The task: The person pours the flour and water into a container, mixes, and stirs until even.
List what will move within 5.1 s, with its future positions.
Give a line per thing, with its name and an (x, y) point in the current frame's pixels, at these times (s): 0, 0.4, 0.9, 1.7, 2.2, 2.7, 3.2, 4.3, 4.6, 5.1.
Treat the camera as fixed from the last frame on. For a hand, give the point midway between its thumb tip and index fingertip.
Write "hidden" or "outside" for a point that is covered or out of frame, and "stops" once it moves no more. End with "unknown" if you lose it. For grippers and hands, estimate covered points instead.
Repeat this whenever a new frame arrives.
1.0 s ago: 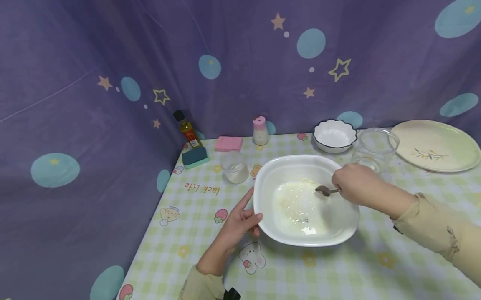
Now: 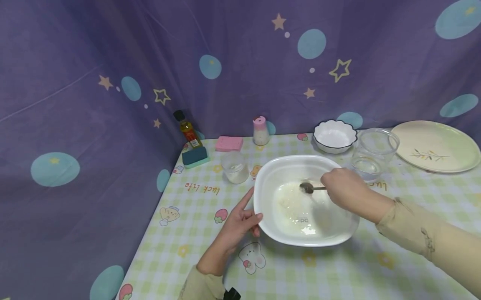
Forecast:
dark metal spoon: (317, 188) (326, 183) (320, 191) (316, 205) (323, 188) (326, 206) (302, 191) (336, 198) (338, 203) (317, 210)
right hand: (325, 188) (332, 182) (327, 194) (327, 202) (330, 190) (331, 203) (315, 189) (344, 191) (344, 199) (322, 206)

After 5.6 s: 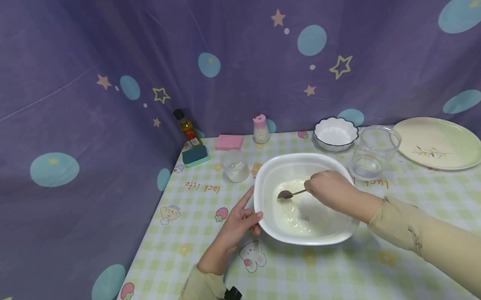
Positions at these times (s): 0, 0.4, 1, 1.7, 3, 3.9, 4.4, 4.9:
dark metal spoon: (297, 193) (320, 190) (311, 213) (317, 179) (334, 214) (308, 185) (329, 204) (303, 204)
right hand: (310, 192) (329, 191) (320, 208) (328, 181) (339, 208) (320, 187) (334, 202) (310, 203)

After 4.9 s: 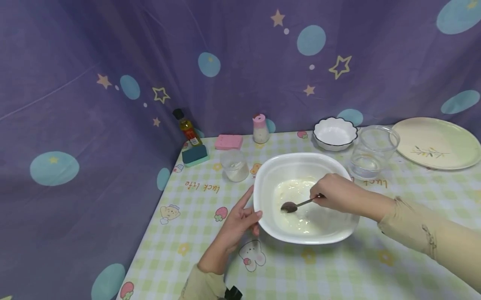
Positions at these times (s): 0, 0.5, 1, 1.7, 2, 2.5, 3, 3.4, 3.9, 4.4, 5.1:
dark metal spoon: (303, 203) (306, 184) (326, 188) (305, 209) (293, 192) (311, 184) (326, 210) (302, 206) (295, 185) (315, 195) (297, 207)
right hand: (309, 203) (312, 185) (332, 190) (316, 206) (307, 190) (321, 185) (334, 207) (315, 202) (308, 185) (327, 197) (313, 202)

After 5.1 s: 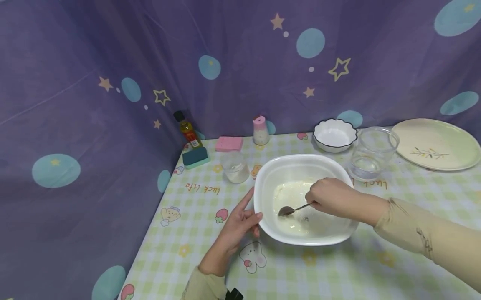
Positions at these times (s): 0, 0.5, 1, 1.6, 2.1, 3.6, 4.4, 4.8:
dark metal spoon: (298, 208) (313, 181) (335, 195) (315, 206) (309, 186) (297, 192) (332, 199) (310, 202)
right hand: (313, 203) (322, 182) (344, 191) (321, 203) (314, 188) (304, 193) (338, 195) (317, 199)

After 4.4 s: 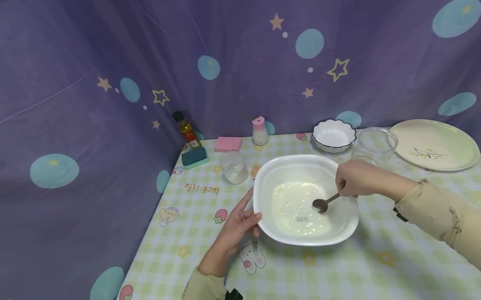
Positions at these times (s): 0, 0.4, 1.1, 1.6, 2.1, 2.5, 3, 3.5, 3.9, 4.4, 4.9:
dark metal spoon: (331, 199) (309, 202) (326, 202) (309, 189) (329, 198) (324, 196) (322, 196) (321, 192) (331, 178) (365, 168) (392, 180)
right hand: (337, 195) (317, 200) (330, 198) (317, 191) (335, 197) (334, 198) (333, 199) (329, 196) (343, 182) (380, 173) (409, 189)

